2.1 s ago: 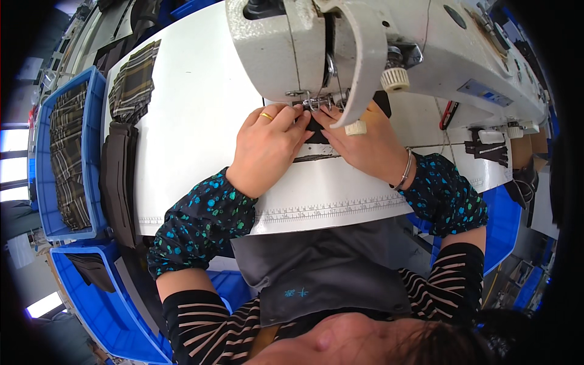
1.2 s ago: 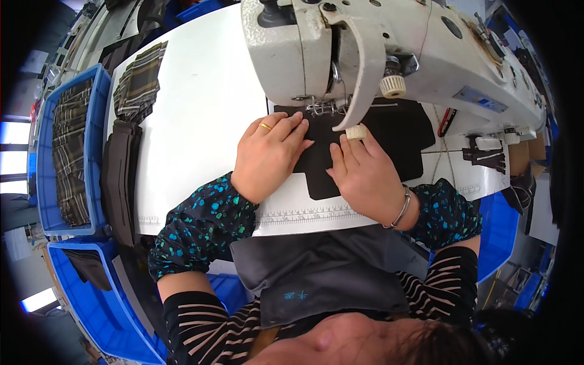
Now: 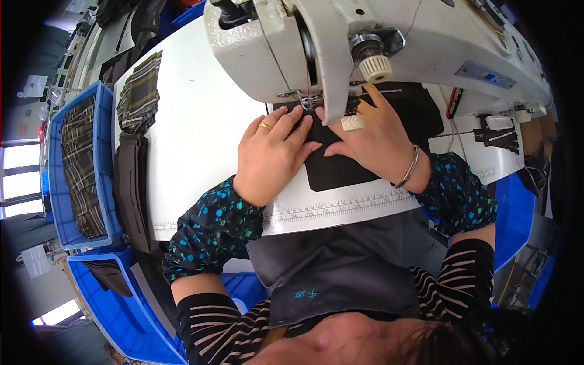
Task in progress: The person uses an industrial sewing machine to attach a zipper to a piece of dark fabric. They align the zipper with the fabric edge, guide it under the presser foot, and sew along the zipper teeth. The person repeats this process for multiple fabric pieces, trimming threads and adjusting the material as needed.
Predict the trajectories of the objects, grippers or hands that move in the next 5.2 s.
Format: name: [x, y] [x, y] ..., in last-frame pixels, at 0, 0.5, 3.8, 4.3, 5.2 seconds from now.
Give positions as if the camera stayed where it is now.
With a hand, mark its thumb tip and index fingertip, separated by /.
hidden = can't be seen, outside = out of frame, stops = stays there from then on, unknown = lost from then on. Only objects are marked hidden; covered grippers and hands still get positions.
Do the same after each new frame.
left hand: [312, 145]/[307, 119] [312, 141]/[303, 114] [297, 145]/[288, 113] [298, 146]/[290, 113] [313, 140]/[298, 110]

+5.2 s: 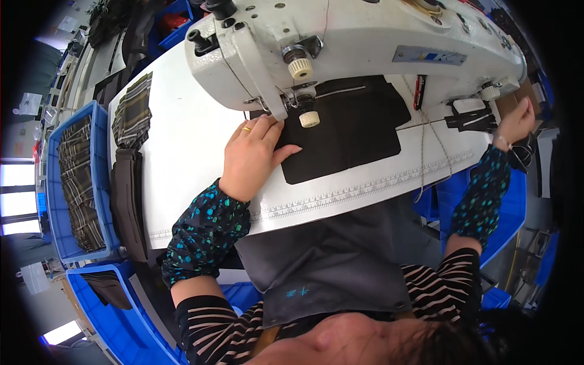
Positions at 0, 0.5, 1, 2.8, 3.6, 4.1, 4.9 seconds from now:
dark fabric panel with zipper: [336, 130] [337, 131] [335, 135] [329, 200] [334, 203] [328, 207] [337, 215]
red and black thread snips: [420, 92] [420, 92] [420, 92] [420, 92] [396, 130] [298, 152] [424, 90]
left hand: [297, 147]/[282, 120] [300, 148]/[285, 117] [301, 150]/[286, 120] [293, 235]/[281, 207] [292, 194]/[274, 178] [286, 195]/[280, 188] [286, 221]/[291, 224]
right hand: [525, 102]/[527, 97] [320, 81]/[324, 70] [322, 86]/[331, 79] [520, 80]/[516, 71] [396, 132]/[395, 126] [308, 159]/[311, 150] [424, 97]/[429, 85]

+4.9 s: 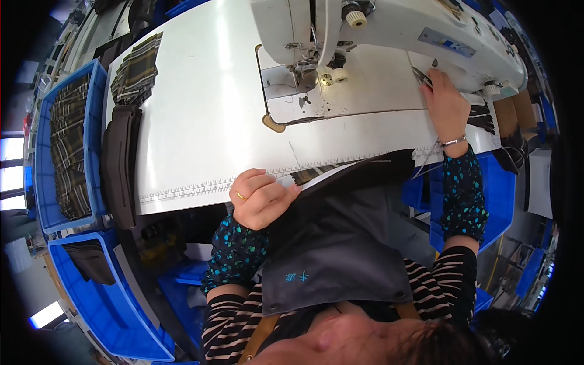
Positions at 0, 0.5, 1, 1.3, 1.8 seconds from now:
dark fabric panel with zipper: [342, 182] [330, 165] [328, 163] [329, 161] [318, 185]
red and black thread snips: [424, 78] [435, 72] [428, 77] stops
left hand: [289, 189]/[296, 190] [268, 144]/[265, 144] [259, 144]/[255, 144] [254, 143]/[251, 143] [257, 158]/[255, 149]
right hand: [424, 85]/[430, 75] [435, 78]/[441, 70] [391, 102]/[391, 100] [372, 116]/[373, 116] [358, 184]/[361, 172]

